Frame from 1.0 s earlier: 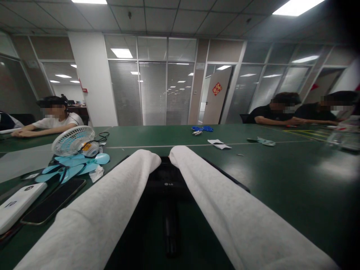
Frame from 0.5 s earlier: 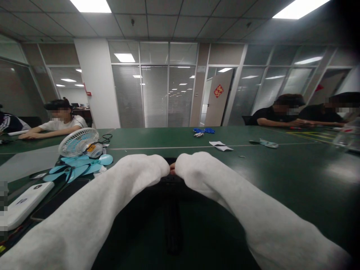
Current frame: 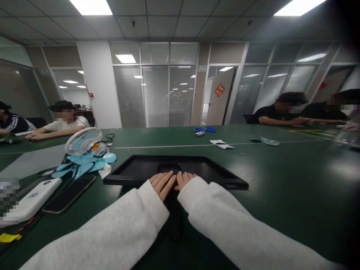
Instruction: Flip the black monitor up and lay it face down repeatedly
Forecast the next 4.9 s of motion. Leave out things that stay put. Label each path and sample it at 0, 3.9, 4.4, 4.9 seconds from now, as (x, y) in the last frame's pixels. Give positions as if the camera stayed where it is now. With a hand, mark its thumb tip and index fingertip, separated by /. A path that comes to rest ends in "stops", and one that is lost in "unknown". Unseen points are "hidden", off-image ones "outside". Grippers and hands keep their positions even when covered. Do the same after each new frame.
black LG monitor: (173, 173) hidden hidden (266, 168)
left hand: (171, 190)/(176, 176) (160, 196)/(166, 193) stops

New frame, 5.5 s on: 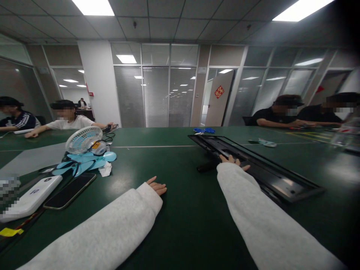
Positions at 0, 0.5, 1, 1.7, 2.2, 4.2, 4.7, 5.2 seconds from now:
black LG monitor: (242, 161) (206, 160) (180, 161) (176, 168) (174, 170) stops
left hand: (160, 192)/(167, 190) (161, 192)/(167, 190) (163, 190)/(169, 179) (161, 189)/(172, 184) (165, 193)/(174, 190) (169, 195)/(170, 199) (156, 187)/(158, 192) (160, 185)/(165, 188)
right hand: (222, 162)/(220, 156) (196, 165)/(192, 157) (184, 173)/(176, 162) (183, 184)/(173, 170) (183, 185)/(172, 174) (186, 164)/(179, 162) (187, 176)/(183, 168) (188, 175)/(185, 166)

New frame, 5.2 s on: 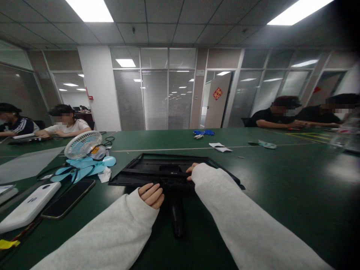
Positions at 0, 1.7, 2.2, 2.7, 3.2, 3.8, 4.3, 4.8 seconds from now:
left hand: (160, 194)/(165, 197) (160, 188)/(165, 190) (161, 189)/(165, 191) (161, 190)/(165, 192) (160, 192)/(165, 193) (144, 183)/(154, 174) (144, 184)/(153, 175) (145, 185)/(155, 177)

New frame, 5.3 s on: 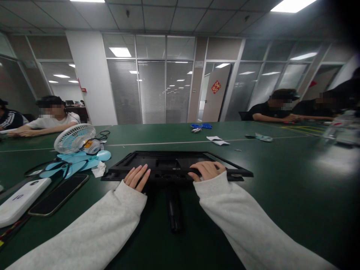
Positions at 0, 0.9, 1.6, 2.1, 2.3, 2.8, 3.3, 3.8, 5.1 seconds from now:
black LG monitor: (172, 170) (174, 172) (174, 167) (176, 164) (175, 163) (175, 165) (175, 168) stops

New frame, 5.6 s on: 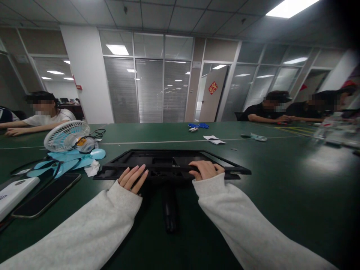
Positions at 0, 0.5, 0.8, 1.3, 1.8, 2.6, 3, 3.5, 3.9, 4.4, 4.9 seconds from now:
right hand: (190, 167)/(190, 164) (190, 167)/(190, 164) (191, 167)/(191, 163) (191, 166)/(192, 163) (190, 169)/(189, 165) (188, 170)/(189, 165) (186, 171)/(187, 167) stops

